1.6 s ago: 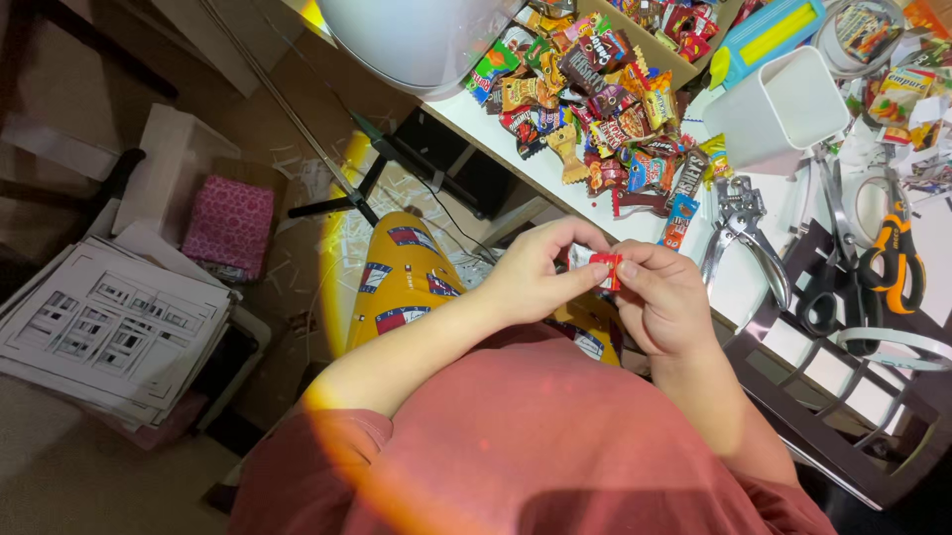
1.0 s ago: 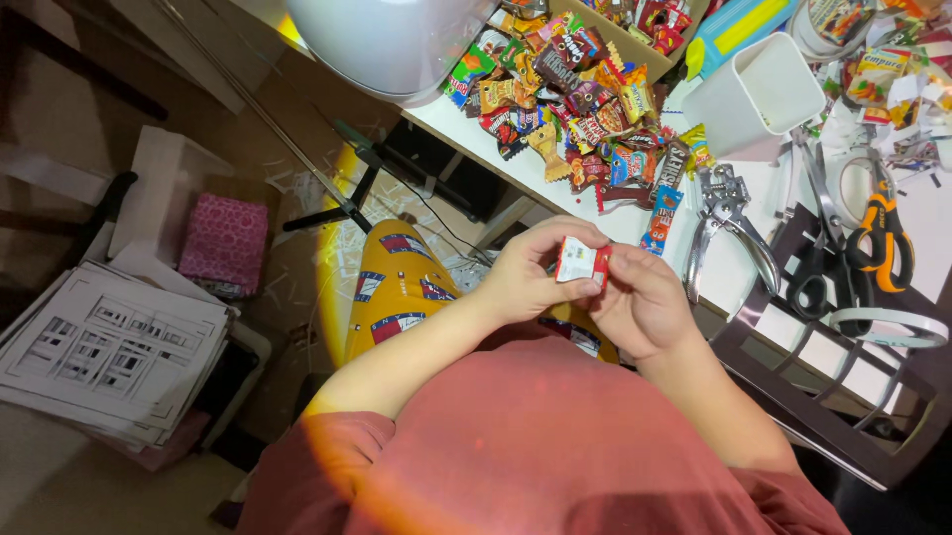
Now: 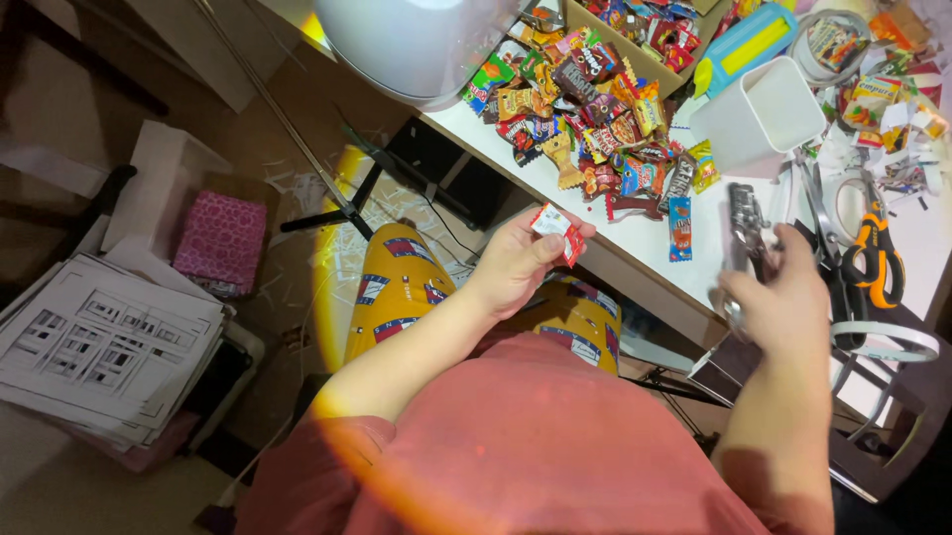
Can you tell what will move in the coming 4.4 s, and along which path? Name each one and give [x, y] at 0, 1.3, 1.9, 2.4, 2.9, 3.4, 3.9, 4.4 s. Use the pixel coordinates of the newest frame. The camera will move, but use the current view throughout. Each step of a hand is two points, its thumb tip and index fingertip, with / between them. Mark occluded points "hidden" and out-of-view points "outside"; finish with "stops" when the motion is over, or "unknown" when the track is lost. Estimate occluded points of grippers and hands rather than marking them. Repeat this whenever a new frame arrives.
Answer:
red and white mini snack packet: [558, 230] [541, 204] [548, 214] [543, 217] [546, 201] [571, 196] [584, 205] [577, 192]
metal eyelet punch pliers: [748, 245] [567, 280] [576, 287] [578, 285] [586, 282] [591, 266] stops
left hand: [561, 240]/[576, 223] [543, 204]/[560, 195] [555, 214]/[568, 209] [543, 212]/[565, 212] [579, 261]/[601, 245] [617, 298]/[619, 227] [621, 311]/[626, 277] [579, 217]/[574, 164]
right hand: [726, 277]/[782, 225] [664, 330]/[548, 322] [669, 330]/[553, 324] [645, 337]/[564, 317] [611, 340]/[573, 270] [562, 343]/[562, 272] [572, 325]/[562, 286] [575, 344]/[561, 293]

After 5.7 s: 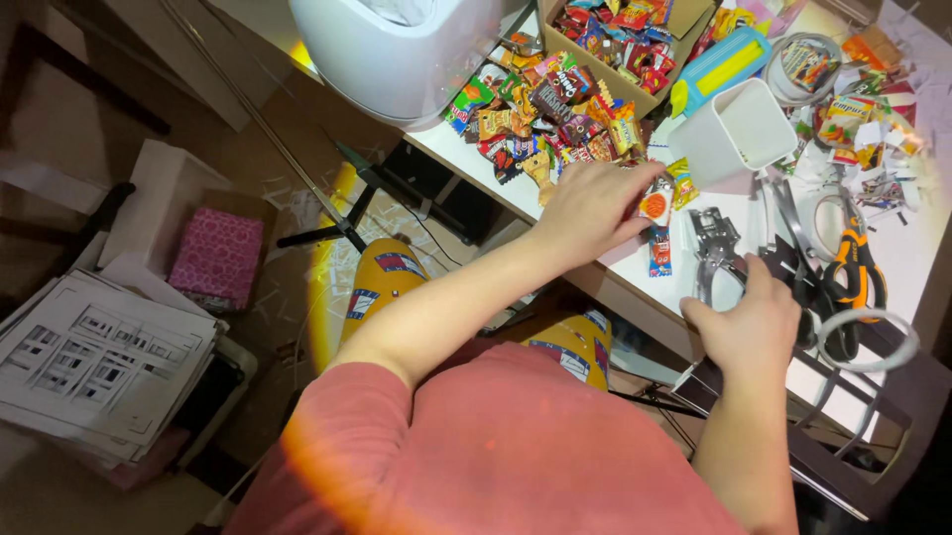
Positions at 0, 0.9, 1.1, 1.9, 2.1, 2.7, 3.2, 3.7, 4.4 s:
metal eyelet punch pliers: [718, 256] [719, 259] [719, 259] [719, 259] [719, 259] [719, 259] [719, 259] [744, 246] hidden
red and yellow mini snack packet: hidden hidden hidden outside [673, 80] [632, 294] [609, 292] [586, 262] [561, 216]
left hand: [650, 223]/[658, 174] [585, 197]/[574, 139] [592, 195]/[586, 129] [584, 180]/[591, 152] [585, 185]/[588, 146] [623, 315]/[637, 262] [607, 314]/[609, 266] [594, 279]/[588, 241] [574, 235]/[552, 194]
right hand: [687, 302]/[751, 255] [678, 236]/[695, 207] [669, 151]/[669, 122] [677, 34]/[666, 28] [680, 113]/[689, 112] [645, 307]/[657, 288] [670, 291]/[696, 266] [678, 288]/[743, 239] [726, 351]/[590, 263]

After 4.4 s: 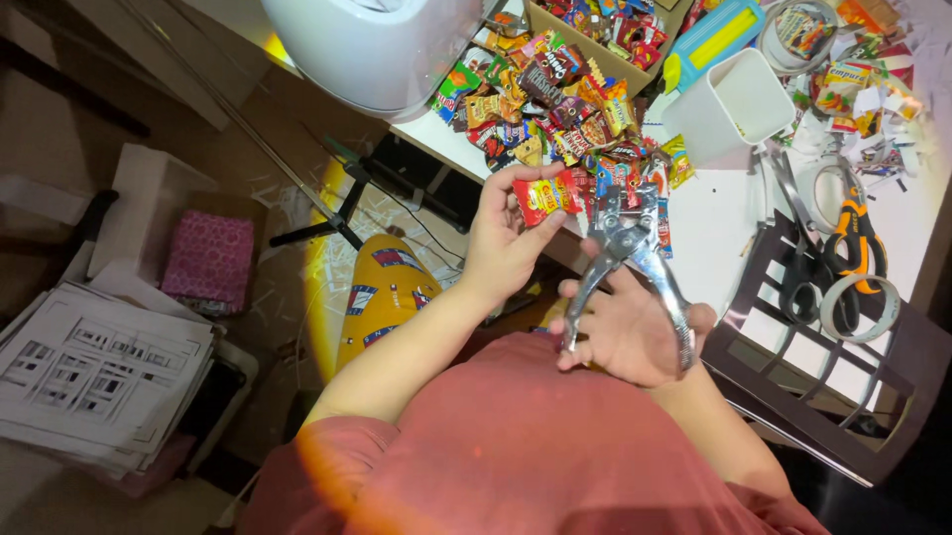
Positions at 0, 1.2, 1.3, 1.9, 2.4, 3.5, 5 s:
metal eyelet punch pliers: [631, 245] [569, 262] [574, 262] [593, 271] [586, 277] [597, 253] [716, 212]
red and yellow mini snack packet: [547, 196] [568, 227] [566, 228] [564, 231] [563, 233] [564, 226] [519, 202]
left hand: [562, 215]/[537, 174] [578, 244]/[564, 202] [579, 246]/[563, 204] [578, 250]/[561, 209] [581, 253]/[566, 204] [579, 245]/[567, 197] [533, 224]/[510, 188]
right hand: [719, 324]/[579, 243] [685, 349]/[567, 264] [688, 349]/[569, 265] [671, 361]/[574, 266] [702, 350]/[563, 273] [699, 342]/[571, 261] [706, 216]/[729, 185]

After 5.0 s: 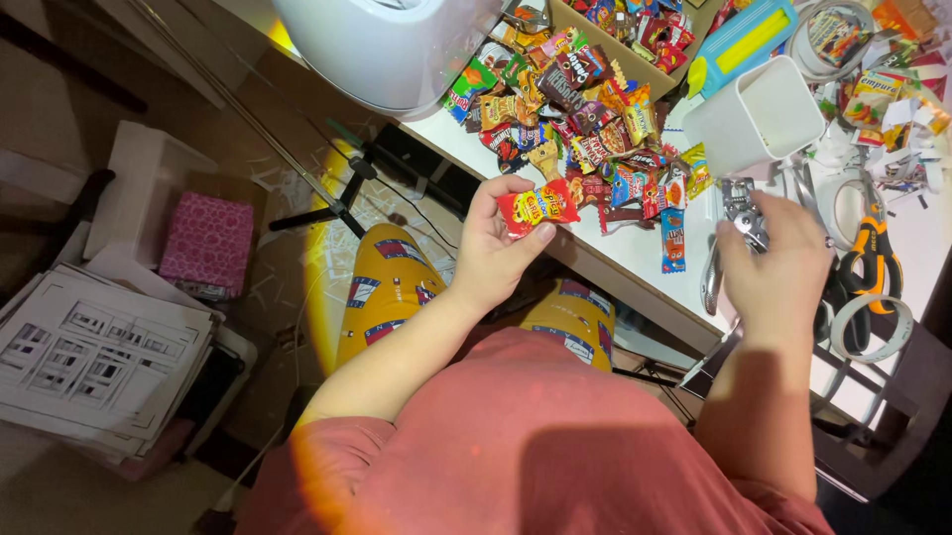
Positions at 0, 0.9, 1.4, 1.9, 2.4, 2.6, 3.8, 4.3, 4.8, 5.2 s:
red and yellow mini snack packet: [537, 207] [531, 218] [528, 218] [545, 227] [558, 255] [559, 255] [551, 261] [555, 264] [553, 251] [560, 260]
left hand: [550, 230]/[528, 192] [546, 241]/[524, 201] [543, 239]/[521, 200] [559, 249]/[539, 209] [569, 270]/[556, 239] [565, 270]/[556, 238] [556, 274]/[551, 241] [558, 269]/[564, 247] [563, 268]/[554, 229] [567, 274]/[561, 238]
right hand: [727, 225]/[752, 194] [741, 145]/[742, 135] [779, 116]/[759, 114] [666, 196]/[664, 181] [589, 247]/[594, 244] [593, 253]/[599, 248] [571, 255]/[580, 240] [574, 251]/[582, 237] [579, 250]/[588, 238] [584, 257]/[589, 256]

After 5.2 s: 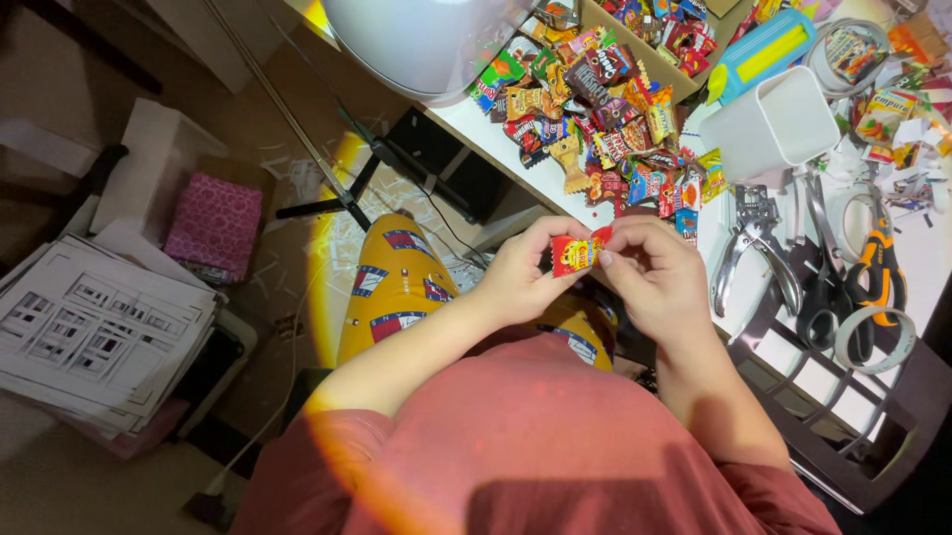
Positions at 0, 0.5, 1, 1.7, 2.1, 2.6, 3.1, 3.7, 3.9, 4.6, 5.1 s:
red and yellow mini snack packet: [580, 253] [585, 259] [570, 237] [573, 244] [577, 248] [571, 239] [582, 242] [569, 232] stops
left hand: [587, 266]/[583, 230] [590, 272]/[596, 239] [587, 244]/[580, 215] [589, 249]/[583, 226] [594, 256]/[589, 232] [587, 251]/[583, 228] [582, 244]/[591, 224] [571, 239]/[581, 223] [570, 242]/[582, 226] stops
right hand: [603, 251]/[608, 250] [598, 256]/[607, 243] [595, 246]/[607, 228] [596, 244]/[602, 242] [603, 251]/[608, 243] [598, 241]/[602, 237] [611, 253]/[607, 254] [641, 236]/[659, 220] [668, 240]/[700, 219] [709, 238]/[744, 219] [732, 241]/[771, 220]

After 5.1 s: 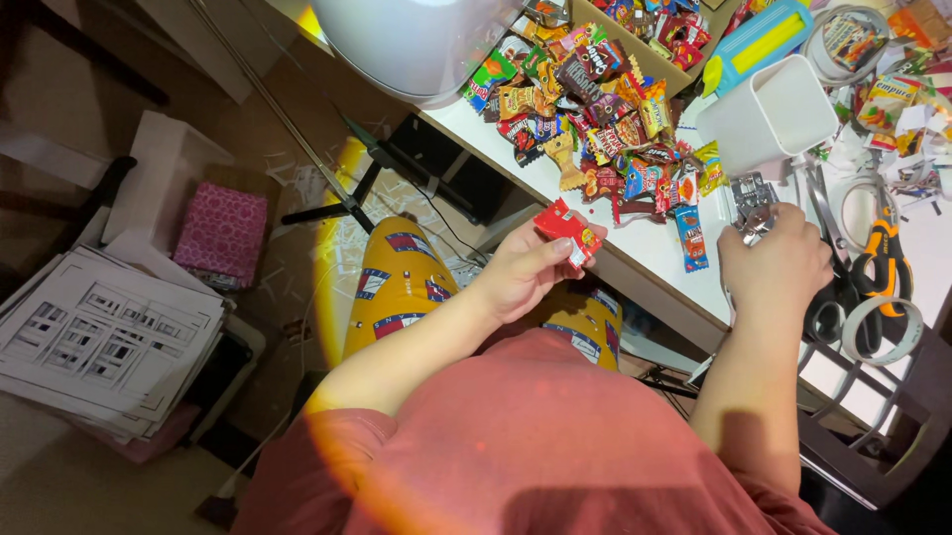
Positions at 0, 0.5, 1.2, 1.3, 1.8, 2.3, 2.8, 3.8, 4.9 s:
metal eyelet punch pliers: [754, 218] [758, 218] [602, 269] [592, 261] [586, 256] [571, 277] [568, 280] [558, 281] [569, 293]
red and yellow mini snack packet: [570, 232] [570, 232] [577, 232] [570, 223] [569, 217] [544, 194] [547, 201] [542, 207] [545, 217]
left hand: [570, 244]/[585, 221] [571, 244]/[587, 222] [584, 242]/[584, 234] [577, 231]/[578, 223] [575, 234]/[579, 212] [551, 204]/[560, 183] [545, 208]/[559, 198] [540, 206]/[562, 203] [537, 216]/[567, 221]
right hand: [733, 234]/[773, 212] [730, 233]/[795, 189] [647, 274]/[601, 252] [643, 266]/[580, 251] [661, 300]/[542, 269] [636, 347]/[539, 289] [627, 351]/[539, 288] [623, 345]/[544, 283] [647, 344]/[543, 310]

